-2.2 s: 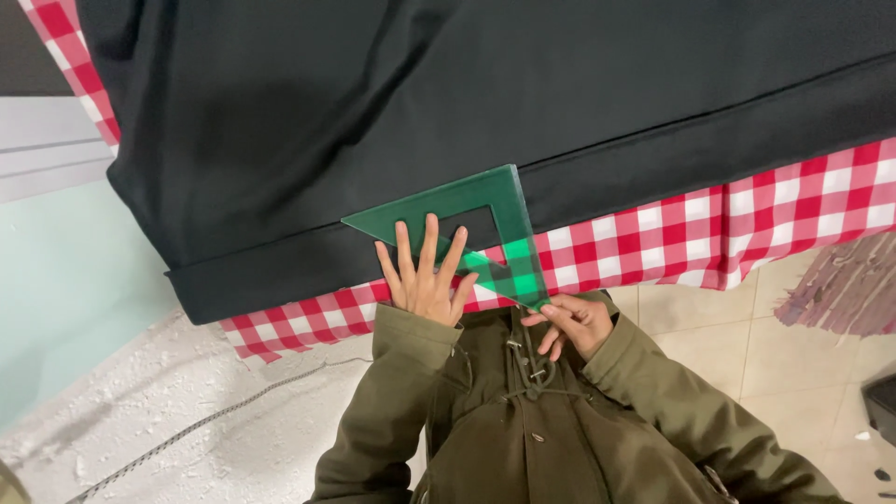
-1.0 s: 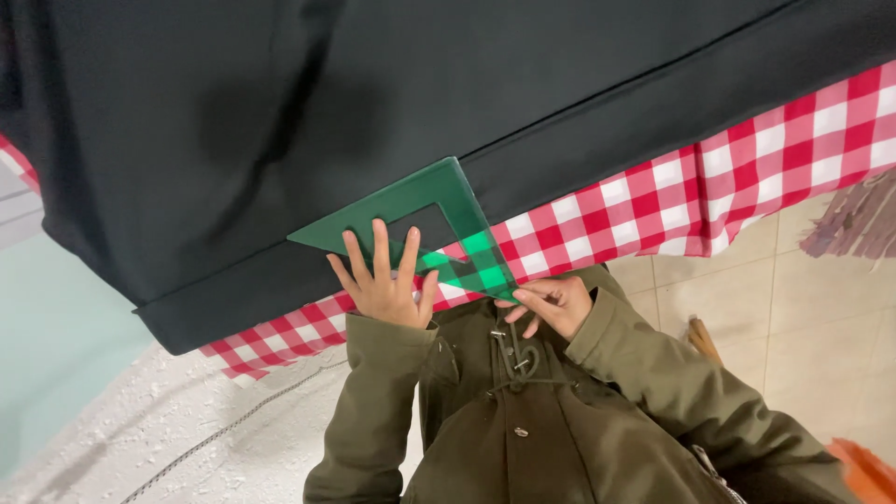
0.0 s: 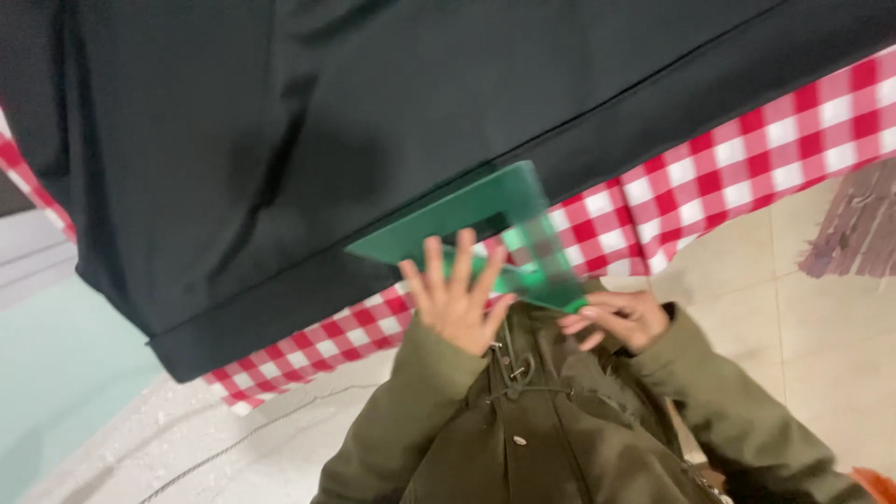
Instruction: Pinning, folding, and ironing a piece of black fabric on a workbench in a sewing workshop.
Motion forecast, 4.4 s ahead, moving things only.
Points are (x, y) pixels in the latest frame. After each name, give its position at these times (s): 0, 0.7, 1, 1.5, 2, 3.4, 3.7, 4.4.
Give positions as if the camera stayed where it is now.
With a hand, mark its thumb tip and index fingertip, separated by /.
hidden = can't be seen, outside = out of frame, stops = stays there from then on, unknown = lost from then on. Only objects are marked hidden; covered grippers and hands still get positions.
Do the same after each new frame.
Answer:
green triangular set square: (487, 238) (471, 233) (469, 226) (485, 213) (514, 216) hidden hidden hidden
left hand: (512, 294)/(493, 247) (497, 284)/(488, 243) (495, 278)/(486, 238) stops
right hand: (587, 309)/(567, 306) (568, 296)/(551, 297) (566, 290)/(555, 297) (568, 285)/(561, 297) (564, 296)/(555, 300) (740, 335)/(727, 314) outside outside

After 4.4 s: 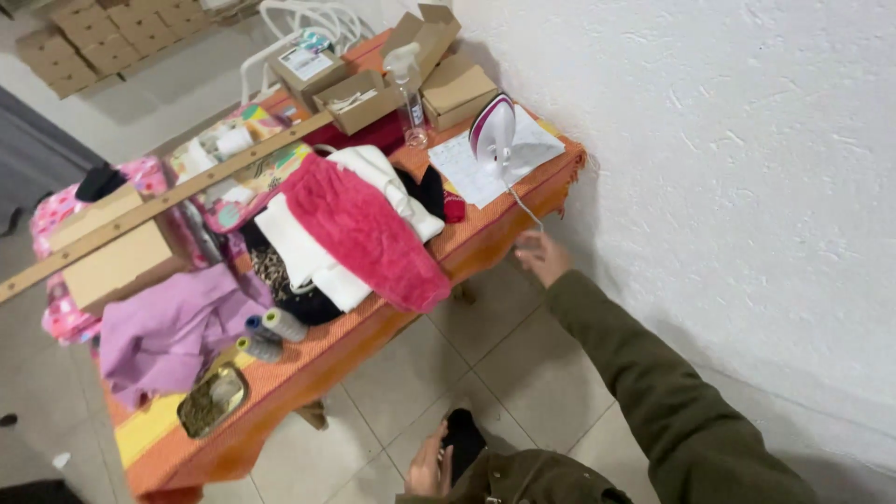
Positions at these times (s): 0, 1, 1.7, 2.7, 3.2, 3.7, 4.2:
white and magenta iron: (494, 136) (838, 446) outside outside outside outside outside
left hand: (447, 450)/(442, 426) (616, 387)/(633, 375) outside outside outside outside outside
right hand: (517, 257)/(522, 242) outside outside outside outside outside outside

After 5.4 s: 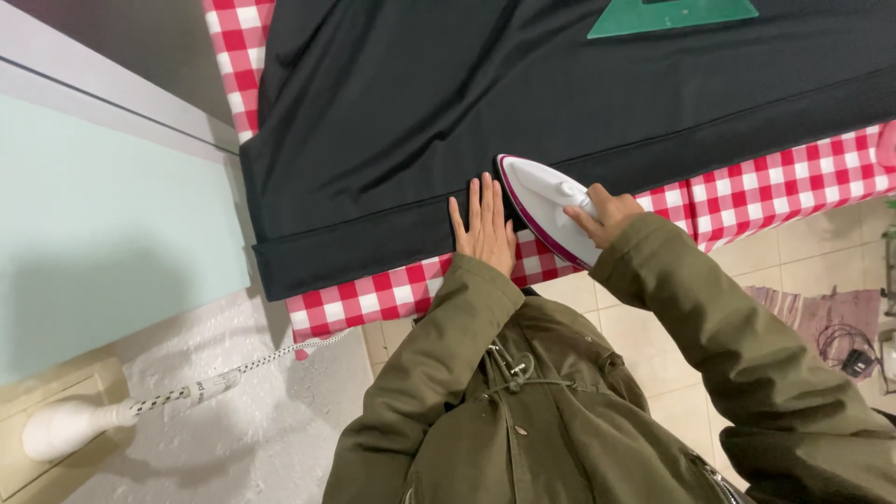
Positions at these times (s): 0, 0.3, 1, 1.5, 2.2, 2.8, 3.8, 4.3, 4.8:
white and magenta iron: (552, 209) (551, 207) (575, 200) (599, 195) (611, 184) (613, 189) (605, 203) (607, 223) (725, 256)
left hand: (512, 220)/(494, 179) (511, 220)/(492, 179) (513, 220)/(497, 179) (517, 221)/(499, 178) (563, 211)/(560, 167) (563, 209)/(562, 165) (564, 214)/(565, 168) (565, 212)/(565, 167) (579, 208)/(579, 158)
right hand: (567, 210)/(590, 210) (561, 211)/(587, 218) (584, 204)/(610, 214) (609, 199)/(634, 213) (623, 193)/(649, 206) (622, 192)/(648, 205) (612, 208)/(640, 215) (617, 230)/(643, 235) (738, 270)/(753, 285)

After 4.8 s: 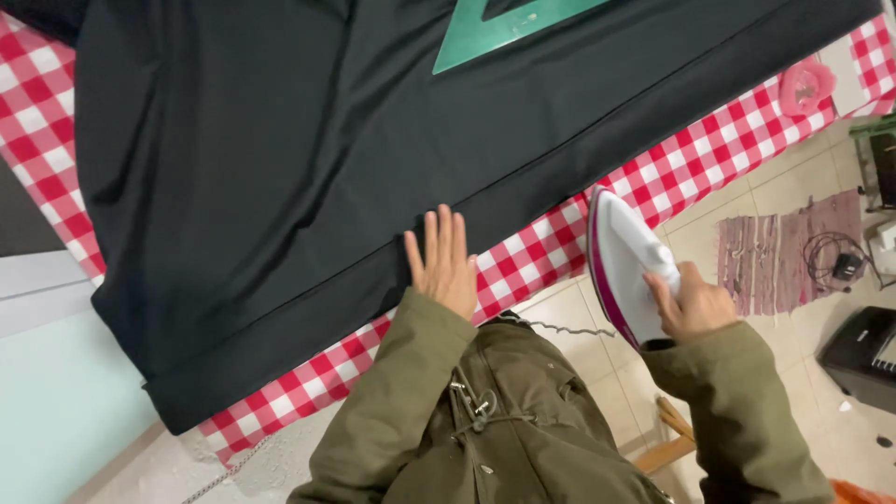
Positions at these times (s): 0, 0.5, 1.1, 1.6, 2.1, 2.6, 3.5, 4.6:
white and magenta iron: (633, 266) (589, 227) (640, 284) (607, 290) (467, 269) (443, 245) (394, 264) (387, 260)
left hand: (474, 261)/(455, 216) (495, 233)/(485, 192) (509, 208)/(503, 200) (444, 267)/(446, 242) (388, 294)/(377, 261) (421, 310)/(411, 271) (367, 304)/(362, 286) (361, 302)/(329, 269)
right hand: (646, 280)/(668, 288) (602, 237)/(627, 238) (652, 293)/(668, 301) (620, 307)/(637, 300) (480, 283)/(503, 270) (453, 256)/(479, 250) (404, 274)/(430, 265) (400, 272)/(428, 266)

